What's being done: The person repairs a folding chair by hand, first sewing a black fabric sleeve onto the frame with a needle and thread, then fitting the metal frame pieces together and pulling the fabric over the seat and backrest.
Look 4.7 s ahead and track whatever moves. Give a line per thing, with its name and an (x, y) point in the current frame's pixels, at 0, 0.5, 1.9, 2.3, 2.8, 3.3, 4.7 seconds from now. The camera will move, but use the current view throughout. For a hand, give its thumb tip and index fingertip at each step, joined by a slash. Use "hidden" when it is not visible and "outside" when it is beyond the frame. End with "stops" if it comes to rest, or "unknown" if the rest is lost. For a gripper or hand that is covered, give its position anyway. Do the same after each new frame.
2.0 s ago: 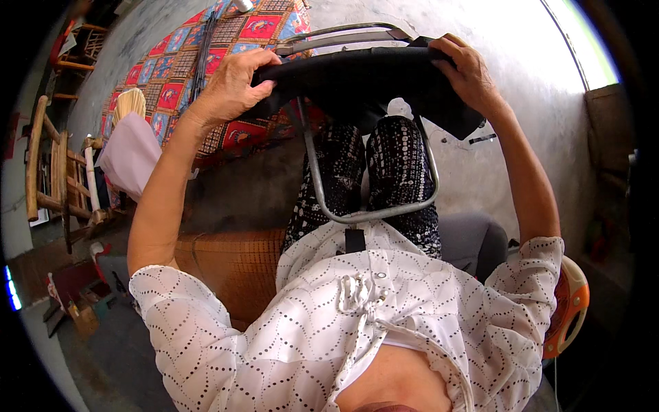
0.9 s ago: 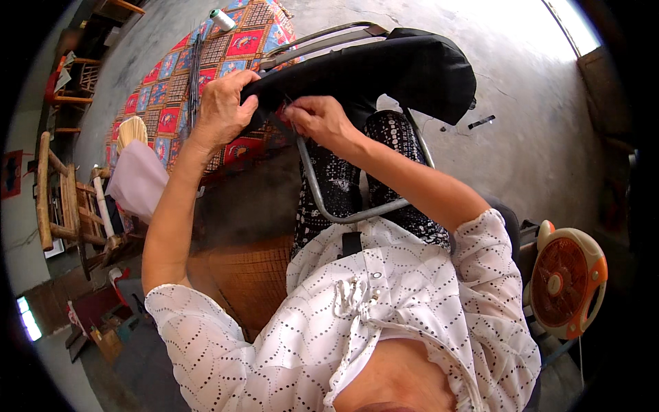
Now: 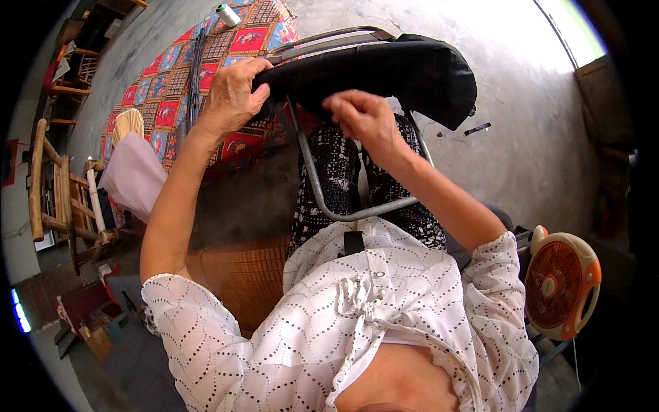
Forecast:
sewing needle with thread: (323, 102) (315, 84) (346, 142) (334, 102) (320, 60) (316, 79) (311, 79)
left hand: (265, 83)/(269, 69) (268, 82)/(272, 66) (307, 95)/(313, 96) (320, 117)/(333, 86) (294, 98)/(297, 91) (303, 87)/(305, 85) (312, 77)/(312, 78)
right hand: (329, 110)/(326, 112) (323, 81)/(322, 82) (352, 151)/(354, 144) (343, 152)/(338, 141) (325, 60)/(328, 55) (324, 79)/(325, 80) (315, 82)/(312, 88)

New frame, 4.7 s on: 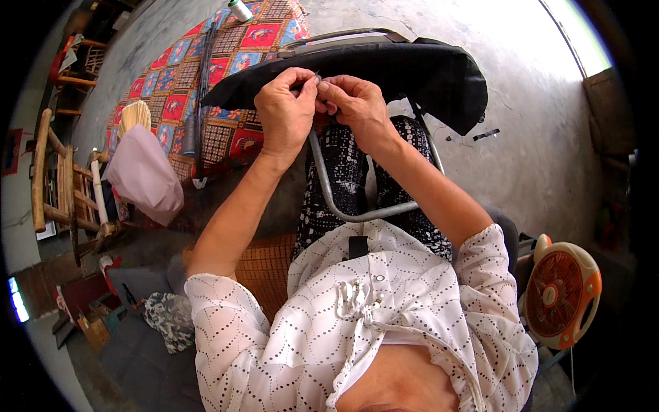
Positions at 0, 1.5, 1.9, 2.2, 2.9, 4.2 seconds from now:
metal folding chair with black fabric seat: (360, 88) (363, 84) (364, 83) (367, 82) (379, 78) (403, 74)
sewing needle with thread: (317, 79) (296, 79) (307, 104) (322, 116) hidden (357, 43)
left hand: (318, 78)/(318, 79) (284, 93)/(287, 90) (302, 123)/(305, 121) (309, 125)/(307, 125) (328, 59)/(350, 40) (355, 37)/(353, 36)
right hand: (320, 82)/(317, 88) (327, 58)/(325, 58) (332, 59)/(327, 61) (322, 84)/(318, 88) (341, 67)/(340, 65) (361, 48)/(359, 49)

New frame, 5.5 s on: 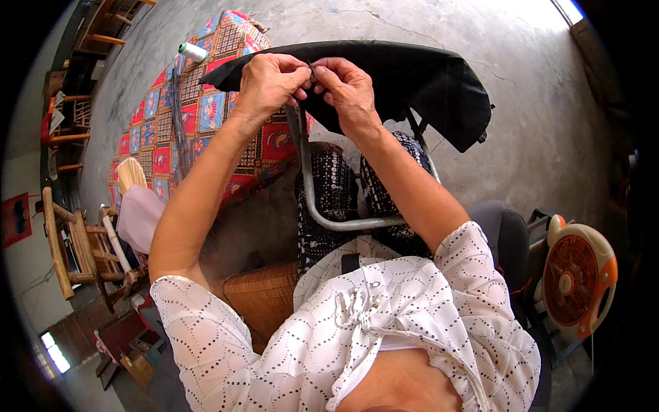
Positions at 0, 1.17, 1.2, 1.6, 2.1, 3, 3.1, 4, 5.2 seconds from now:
metal folding chair with black fabric seat: (366, 91) (367, 90) (367, 90) (367, 89) (367, 89) (366, 87) (367, 85) (373, 86) (369, 107)
sewing needle with thread: (311, 71) (312, 66) (311, 66) (309, 61) (309, 59) (301, 67) (304, 70) (292, 81) (462, 143)
left hand: (310, 69)/(310, 73) (309, 62)/(309, 59) (307, 62)/(307, 59) (306, 59)/(302, 60) (300, 62)/(297, 62) (286, 78)/(292, 75) (287, 82)/(295, 79) (285, 54)/(295, 36) (244, 138)/(235, 131)
right hand: (319, 68)/(311, 69) (317, 68)/(309, 68) (316, 69)/(308, 69) (313, 63)/(308, 69) (323, 58)/(317, 65) (324, 48)/(317, 47) (328, 45)/(321, 45) (301, 77)/(297, 86) (454, 142)/(458, 132)

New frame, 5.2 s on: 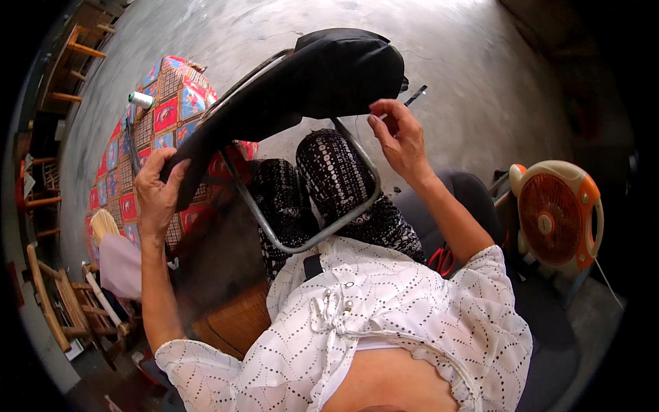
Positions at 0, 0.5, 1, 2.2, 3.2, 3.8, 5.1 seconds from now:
metal folding chair with black fabric seat: (286, 111) (247, 132) (233, 145) (242, 131) (253, 125) (243, 129) (242, 126)
sewing needle with thread: (380, 118) (345, 125) (264, 133) (491, 141) (542, 132) (275, 100) (265, 90)
left hand: (186, 160)/(179, 157) (187, 237)/(176, 235) (188, 245)/(176, 244) (228, 143)/(205, 125) (253, 99)/(248, 79) (245, 100)/(234, 92) (248, 101)/(236, 103)
right hand: (371, 120)/(374, 110) (343, 120)/(341, 124) (271, 127)/(272, 139) (492, 136)/(492, 138) (531, 123)/(531, 122) (295, 100)/(290, 102) (272, 94)/(267, 95)

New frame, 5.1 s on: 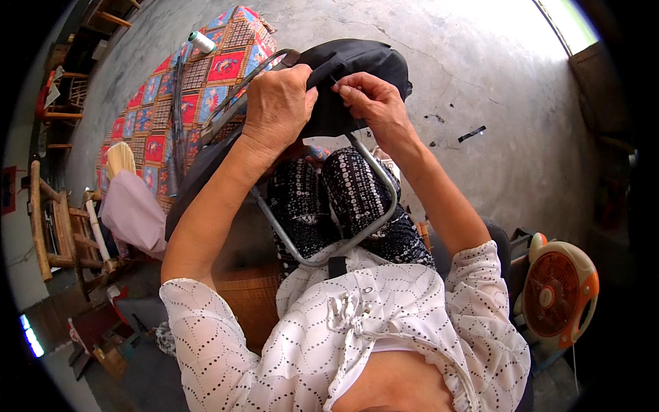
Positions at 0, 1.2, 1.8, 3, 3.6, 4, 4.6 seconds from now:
metal folding chair with black fabric seat: (301, 111) (284, 121) (270, 132) (250, 150) (255, 140) (261, 137) (268, 129)
sewing needle with thread: (336, 82) (323, 57) (407, 40) hidden (286, 82) (299, 76) (352, 20)
left hand: (316, 87)/(302, 85) (302, 92)/(294, 88) (255, 136)/(252, 118) (221, 177)/(211, 164) (261, 130)/(252, 111) (268, 126)/(263, 107) (280, 109)/(272, 84)
right hand: (342, 89)/(336, 88) (318, 54)/(327, 51) (415, 30)/(436, 50) (42, 93)/(48, 87) (294, 79)/(291, 79) (303, 62)/(301, 66) (356, 19)/(351, 14)

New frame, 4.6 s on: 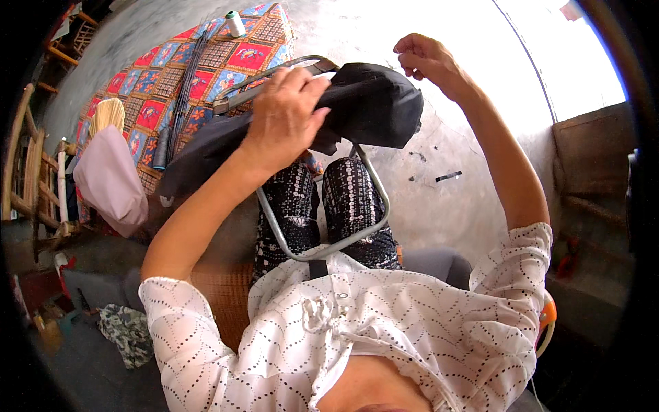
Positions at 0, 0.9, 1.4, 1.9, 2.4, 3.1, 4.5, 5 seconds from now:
metal folding chair with black fabric seat: (307, 122) (362, 62) (365, 117) (333, 136) (331, 145) (317, 135) (304, 142) (309, 144)
left hand: (322, 107)/(326, 84) outside (329, 71)/(331, 72) (320, 125)/(319, 135) (335, 141)/(337, 138) (290, 159)/(304, 148) (291, 154)/(290, 151) (305, 150)/(304, 148)
right hand: (401, 55)/(396, 49) outside (407, 96)/(405, 85) (356, 145)/(360, 137) (342, 167)/(344, 159) (349, 205)/(346, 203) (318, 123)/(321, 129) (257, 147)/(263, 145)

